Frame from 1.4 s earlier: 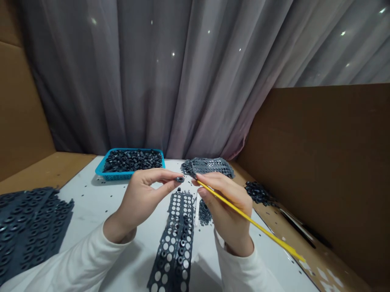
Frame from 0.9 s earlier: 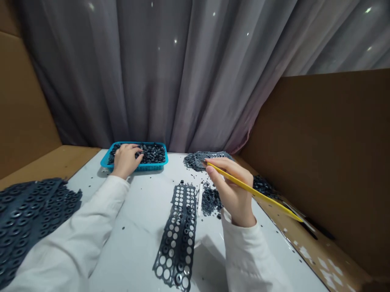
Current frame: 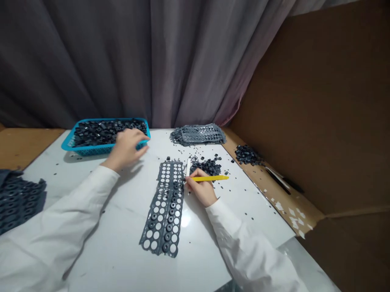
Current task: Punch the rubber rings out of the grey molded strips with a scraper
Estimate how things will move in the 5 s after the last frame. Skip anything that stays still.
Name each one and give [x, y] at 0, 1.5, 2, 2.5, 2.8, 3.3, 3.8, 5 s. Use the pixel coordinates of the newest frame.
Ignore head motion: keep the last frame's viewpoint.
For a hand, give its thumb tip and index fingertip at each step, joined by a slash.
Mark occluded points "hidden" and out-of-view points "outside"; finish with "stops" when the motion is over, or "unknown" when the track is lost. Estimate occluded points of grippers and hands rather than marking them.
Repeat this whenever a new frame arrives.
yellow scraper: [207, 178] [203, 184] [201, 184] [208, 184] [209, 184] [205, 184] [202, 188] [209, 184]
left hand: [151, 148]/[151, 143] [177, 185]/[180, 186] [177, 184]/[175, 190] [174, 171]/[175, 172] [175, 173]/[178, 171] [171, 178]/[176, 176] [178, 191]/[180, 194] [177, 177]/[179, 174]
right hand: [186, 177]/[191, 180] [184, 183]/[187, 185] [184, 186]/[187, 187] [186, 182]/[191, 184] [186, 180]/[191, 184] [184, 187]/[189, 189] [184, 190]/[188, 191] [186, 185]/[191, 186]

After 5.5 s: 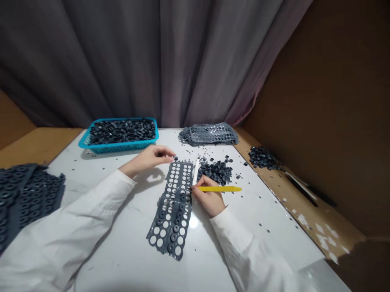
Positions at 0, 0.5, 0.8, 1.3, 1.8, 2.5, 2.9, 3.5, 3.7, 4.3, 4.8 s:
yellow scraper: [218, 189] [216, 186] [212, 186] [208, 188] [208, 188] [206, 188] [209, 187] [209, 188] [209, 189] [210, 190] [219, 193]
left hand: [173, 159]/[174, 157] [139, 129]/[143, 125] [135, 126]/[140, 119] [127, 126]/[132, 122] [124, 158]/[125, 159] [135, 133]/[134, 132] [181, 188]/[183, 184] [180, 198]/[184, 199] [182, 199]/[183, 199] [178, 173]/[177, 174] [181, 188]/[181, 188]
right hand: [192, 185]/[198, 188] [193, 184]/[198, 187] [192, 189]/[197, 191] [189, 193]/[194, 195] [190, 193]/[193, 194] [189, 194]/[193, 195] [189, 193]/[194, 195] [189, 193]/[195, 195] [190, 193]/[195, 195] [190, 194]/[195, 195] [194, 193]/[199, 195]

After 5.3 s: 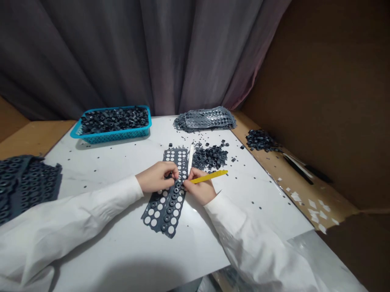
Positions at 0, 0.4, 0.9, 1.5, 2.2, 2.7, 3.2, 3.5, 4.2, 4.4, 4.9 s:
yellow scraper: [208, 177] [206, 178] [203, 177] [206, 183] [206, 183] [207, 189] stops
handful of black rubber rings: [169, 175] [172, 181] hidden hidden hidden hidden hidden [164, 193] [162, 183] [161, 180] [159, 172]
left hand: [171, 180]/[176, 180] [177, 185]/[180, 185] [177, 176]/[178, 178] [177, 191]/[181, 194] [167, 163]/[169, 166] [176, 186]/[178, 186] [179, 200]/[178, 202] [176, 198]/[174, 200] [177, 199]/[179, 200] [177, 200]/[177, 201] [171, 172]/[172, 174]
right hand: [185, 182]/[190, 183] [185, 182]/[189, 184] [185, 183]/[190, 184] [185, 188]/[190, 190] [185, 190]/[190, 190] [184, 197]/[189, 198] stops

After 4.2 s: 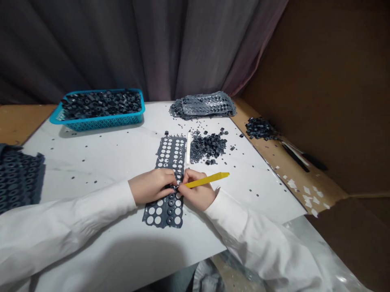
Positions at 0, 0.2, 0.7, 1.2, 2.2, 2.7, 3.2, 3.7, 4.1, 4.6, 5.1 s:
yellow scraper: [206, 180] [205, 181] [204, 181] [211, 180] [208, 192] [210, 191] [208, 195] [209, 197] [209, 202] [211, 204] [211, 212]
handful of black rubber rings: [157, 173] [156, 170] [154, 161] [163, 177] [157, 179] [154, 180] [155, 188] [157, 196] [156, 202] [154, 212] [152, 201]
left hand: [174, 189]/[176, 189] [174, 189]/[174, 191] [167, 161]/[168, 163] [164, 175]/[170, 171] [173, 194]/[168, 199] [167, 182]/[169, 183] [172, 201]/[168, 207] [166, 196]/[170, 198] [170, 212]/[172, 213] [164, 211]/[168, 213] [168, 220]/[167, 228]
right hand: [181, 185]/[187, 187] [181, 185]/[186, 188] [181, 187]/[187, 187] [180, 182]/[187, 181] [185, 196]/[189, 200] [186, 197]/[189, 200] [185, 202]/[189, 206] [185, 205]/[189, 210] [184, 210]/[189, 213] [185, 215]/[191, 218] [185, 221]/[191, 224]

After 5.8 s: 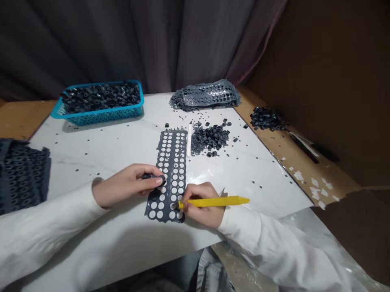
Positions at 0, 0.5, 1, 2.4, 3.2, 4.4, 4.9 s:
yellow scraper: [214, 202] [197, 196] [275, 100] [208, 127] [197, 140] [226, 56] [246, 81]
grey molded rubber strip: [169, 174] [169, 174] [169, 174] [169, 174] [169, 174] [183, 110] [206, 89]
left hand: [165, 179]/[163, 183] [172, 169]/[170, 174] unknown
right hand: [185, 204]/[185, 206] [174, 176]/[193, 182] [269, 97]/[277, 95] [199, 116]/[206, 118] [188, 131]/[195, 132] [209, 40]/[228, 39] [246, 80]/[250, 79]

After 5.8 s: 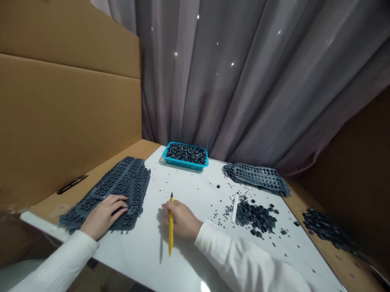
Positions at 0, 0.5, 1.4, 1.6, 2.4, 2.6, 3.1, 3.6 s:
yellow scraper: [171, 225] [148, 205] [208, 196] [175, 278] [195, 266] [199, 264] [233, 241] [226, 249]
grey molded rubber strip: [133, 193] [139, 190] [196, 187] [177, 208] [195, 198] [190, 206] stops
left hand: [127, 209]/[128, 209] [133, 206]/[136, 194] [145, 212]/[148, 201] [155, 228]/[162, 212] [196, 184]/[197, 184] [196, 189]/[196, 180] [195, 213]/[199, 208] [195, 241]/[199, 240]
right hand: [168, 221]/[167, 213] [148, 196]/[148, 194] [206, 189]/[205, 188] [174, 251]/[172, 250] [187, 242]/[186, 246] [191, 239]/[190, 240] [221, 231]/[213, 227] [211, 244]/[207, 246]

